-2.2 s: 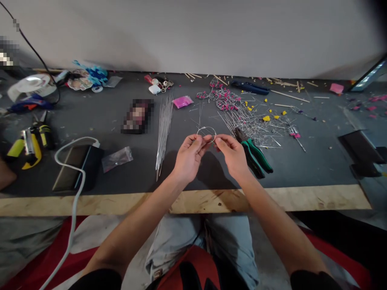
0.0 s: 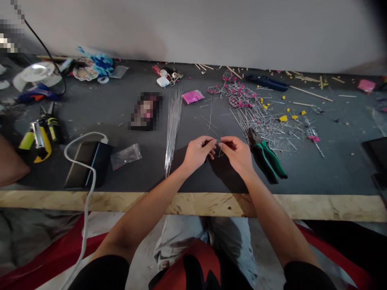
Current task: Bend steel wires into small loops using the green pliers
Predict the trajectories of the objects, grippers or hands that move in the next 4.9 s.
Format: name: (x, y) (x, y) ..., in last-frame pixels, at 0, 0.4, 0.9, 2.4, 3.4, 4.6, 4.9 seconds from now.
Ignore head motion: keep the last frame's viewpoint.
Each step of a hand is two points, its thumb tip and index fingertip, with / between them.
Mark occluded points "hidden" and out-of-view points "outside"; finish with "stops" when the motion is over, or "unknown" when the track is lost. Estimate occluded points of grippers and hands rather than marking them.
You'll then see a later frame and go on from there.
right hand: (220, 144)/(220, 140) (221, 144)/(221, 142) (222, 145)/(223, 148) (219, 145)/(221, 151) (224, 141)/(223, 144) (223, 143)/(223, 145) (223, 143)/(223, 148)

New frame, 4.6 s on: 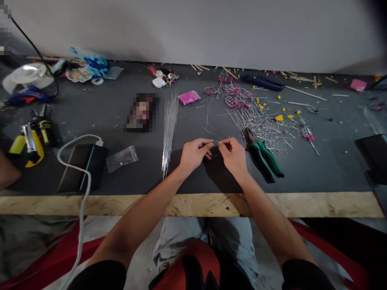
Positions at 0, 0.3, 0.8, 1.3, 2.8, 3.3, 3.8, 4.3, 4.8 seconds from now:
steel wire loop: (215, 150) (216, 150) (217, 146) (216, 144) (216, 149) (214, 145) (211, 146) (212, 144) (209, 140)
left hand: (213, 144)/(214, 142) (214, 144)/(214, 143) (214, 142)/(213, 139) (213, 141)/(213, 138) (214, 143)/(215, 141) (210, 139)/(211, 136) stops
right hand: (220, 143)/(220, 145) (220, 143)/(220, 148) (222, 140)/(222, 139) (222, 139)/(222, 135) (220, 142)/(220, 145) (222, 138)/(219, 139) (222, 139)/(218, 140) (214, 143)/(213, 145) (216, 144)/(216, 141)

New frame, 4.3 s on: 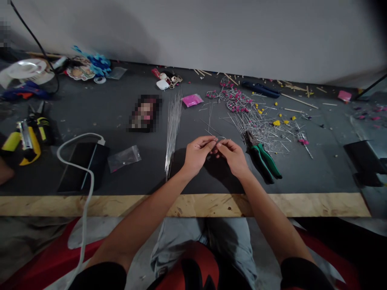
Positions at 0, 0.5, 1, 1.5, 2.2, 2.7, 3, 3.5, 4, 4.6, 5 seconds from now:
right hand: (218, 145)/(217, 147) (220, 146)/(219, 143) (224, 142)/(221, 144) (224, 142)/(221, 141) (226, 144)/(225, 146) (225, 141)/(225, 139) (224, 141)/(223, 140) (223, 142)/(221, 141) (223, 142)/(222, 142) stops

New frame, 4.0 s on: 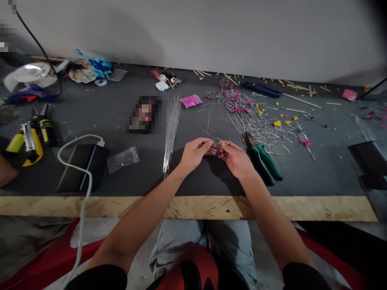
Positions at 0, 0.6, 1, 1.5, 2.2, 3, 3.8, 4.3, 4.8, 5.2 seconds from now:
steel wire loop: (216, 146) (216, 147) (216, 147) (217, 149) (213, 147) (209, 151) (212, 147) (209, 146) (209, 146) (214, 147)
left hand: (213, 142)/(214, 143) (213, 143)/(214, 144) (213, 143)/(213, 144) (214, 150)/(218, 148) (211, 143)/(214, 144) (209, 144)/(210, 147) (214, 146)/(211, 145) (207, 137)/(210, 141) (208, 139)/(210, 141) (211, 141)/(213, 143)
right hand: (222, 144)/(221, 144) (221, 146)/(220, 146) (222, 146)/(221, 145) (220, 145)/(220, 145) (218, 150)/(216, 149) (216, 154)/(214, 155) (215, 150)/(215, 153) (216, 151)/(214, 149) (215, 152)/(213, 151) (217, 148)/(216, 148)

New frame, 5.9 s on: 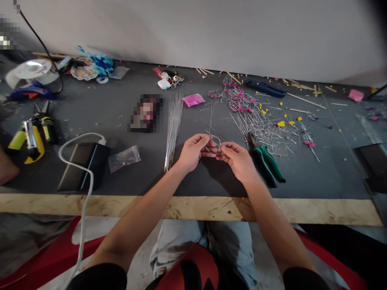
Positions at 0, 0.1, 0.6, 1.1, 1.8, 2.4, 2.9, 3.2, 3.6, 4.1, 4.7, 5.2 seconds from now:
steel wire loop: (213, 144) (214, 145) (225, 146) (226, 175) (230, 208) (227, 207) (220, 205) (219, 203) (224, 208) (222, 207) (222, 209) (223, 211)
left hand: (210, 137)/(212, 139) (211, 138)/(213, 140) (224, 158)/(226, 146) (222, 169)/(225, 171) (224, 202)/(229, 194) (223, 206)/(229, 205) (219, 201)/(222, 201) (214, 195)/(216, 195) (223, 203)/(226, 197) (220, 201)/(221, 197) (223, 205)/(226, 203) (221, 209)/(226, 206)
right hand: (222, 147)/(221, 146) (221, 149)/(219, 148) (228, 149)/(227, 151) (257, 170)/(265, 163) (252, 192)/(245, 188) (228, 210)/(232, 218) (222, 203)/(222, 208) (222, 206)/(219, 206) (226, 203)/(225, 205) (225, 204)/(223, 209) (224, 204)/(224, 209) (226, 211)/(227, 216)

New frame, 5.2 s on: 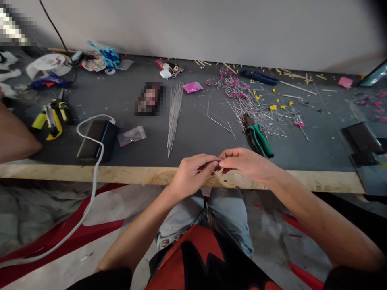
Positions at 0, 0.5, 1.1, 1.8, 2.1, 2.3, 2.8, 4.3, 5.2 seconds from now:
green-handled pliers: (256, 135) (256, 135) (256, 135) (255, 134) (254, 133) (260, 136) (240, 159) (232, 178) (218, 159)
steel wire loop: (218, 165) (217, 165) (215, 166) (201, 159) (205, 155) (205, 150) hidden (212, 146) (197, 133)
left hand: (216, 163)/(221, 163) (216, 162)/(219, 164) (215, 161)/(216, 165) (205, 152)/(207, 147) (204, 150)/(208, 147) (203, 148)/(210, 146) (219, 169)/(237, 154) (211, 139)/(212, 140) (235, 168)/(228, 155)
right hand: (220, 164)/(220, 168) (219, 167)/(216, 168) (219, 166)/(216, 167) (254, 150)/(260, 144) (252, 142)/(255, 137) (254, 145)/(255, 143) (228, 164)/(226, 164) (237, 199)/(228, 191) (224, 175)/(223, 163)

